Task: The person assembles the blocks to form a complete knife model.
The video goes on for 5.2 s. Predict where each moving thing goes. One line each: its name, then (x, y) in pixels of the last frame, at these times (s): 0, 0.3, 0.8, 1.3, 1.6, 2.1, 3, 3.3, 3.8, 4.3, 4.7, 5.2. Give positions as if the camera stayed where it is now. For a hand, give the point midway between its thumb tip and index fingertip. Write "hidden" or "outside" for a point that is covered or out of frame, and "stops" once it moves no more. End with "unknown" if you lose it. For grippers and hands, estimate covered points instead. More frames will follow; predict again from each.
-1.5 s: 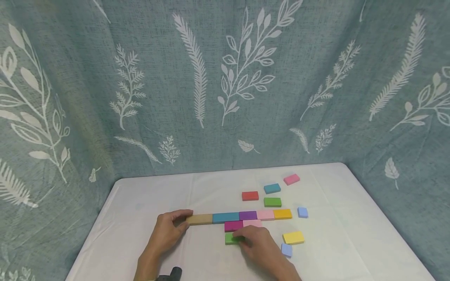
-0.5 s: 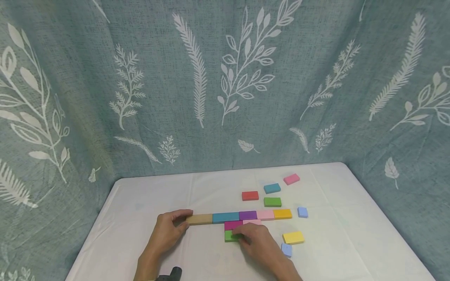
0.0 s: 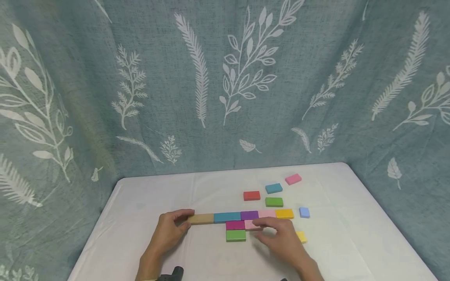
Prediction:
yellow rectangular block: (302, 237) (302, 237) (302, 237) (295, 238) (295, 237) (276, 233) (257, 235) stops
right hand: (244, 226) (274, 221) (287, 225) (288, 232) (288, 230) (270, 227) (251, 229) (250, 230) (249, 230) (249, 229) (249, 228) (265, 200)

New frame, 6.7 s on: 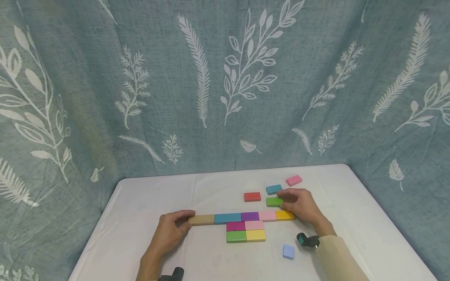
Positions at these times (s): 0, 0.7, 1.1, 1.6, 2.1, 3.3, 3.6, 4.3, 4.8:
green rectangular block: (275, 202) (266, 211) (250, 231) (238, 249) (239, 254) (236, 246) stops
right hand: (268, 197) (261, 207) (246, 227) (232, 245) (230, 252) (225, 246) (227, 243) (265, 198) (277, 188)

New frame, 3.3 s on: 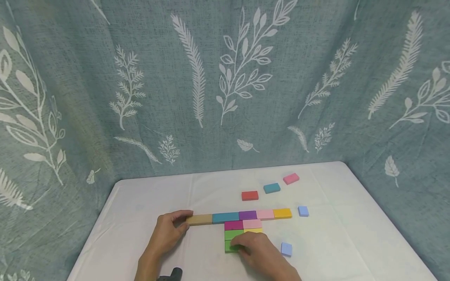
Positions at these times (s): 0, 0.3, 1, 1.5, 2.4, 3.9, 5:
bright pink rectangular block: (291, 179) (291, 179) (291, 179) (291, 179) (291, 178) (294, 180) (276, 230)
left hand: (184, 217) (184, 215) (224, 234) (227, 243) stops
right hand: (223, 246) (225, 243) (262, 196) (274, 186) (280, 175) (289, 177) (271, 224)

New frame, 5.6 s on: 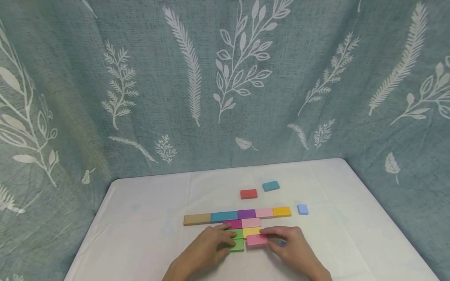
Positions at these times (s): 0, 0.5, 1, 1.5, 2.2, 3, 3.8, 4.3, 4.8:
short teal rectangular block: (271, 186) (271, 186) (271, 186) (271, 186) (271, 186) (271, 186) (270, 186) (270, 186) (280, 191)
right hand: (251, 235) (249, 238) (248, 238) (247, 238) (253, 225) (267, 181) (263, 178) (264, 181) (274, 188)

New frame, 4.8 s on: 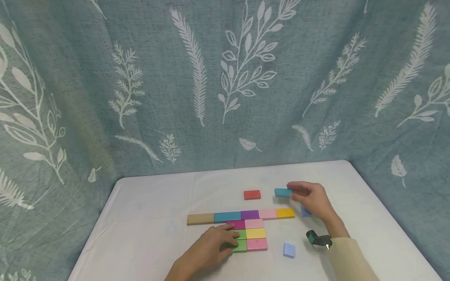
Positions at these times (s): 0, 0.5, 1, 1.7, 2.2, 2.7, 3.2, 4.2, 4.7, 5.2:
short teal rectangular block: (283, 192) (289, 211) (276, 222) (274, 223) stops
right hand: (278, 189) (283, 207) (271, 216) (267, 219) (265, 219) (264, 219) (265, 220) (263, 217) (262, 195) (253, 181)

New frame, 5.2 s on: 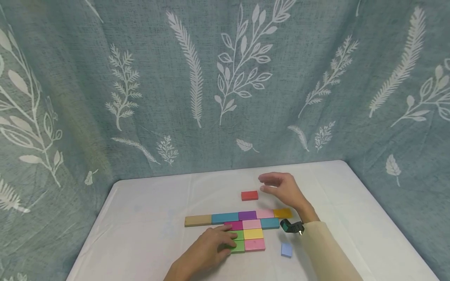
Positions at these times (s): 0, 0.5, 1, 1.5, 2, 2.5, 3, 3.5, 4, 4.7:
red rectangular block: (250, 196) (250, 196) (249, 196) (258, 196) (283, 215) (281, 227) (273, 232) stops
right hand: (250, 182) (244, 188) (243, 191) (253, 193) (277, 211) (274, 222) (265, 228) (263, 230) (263, 230) (286, 198)

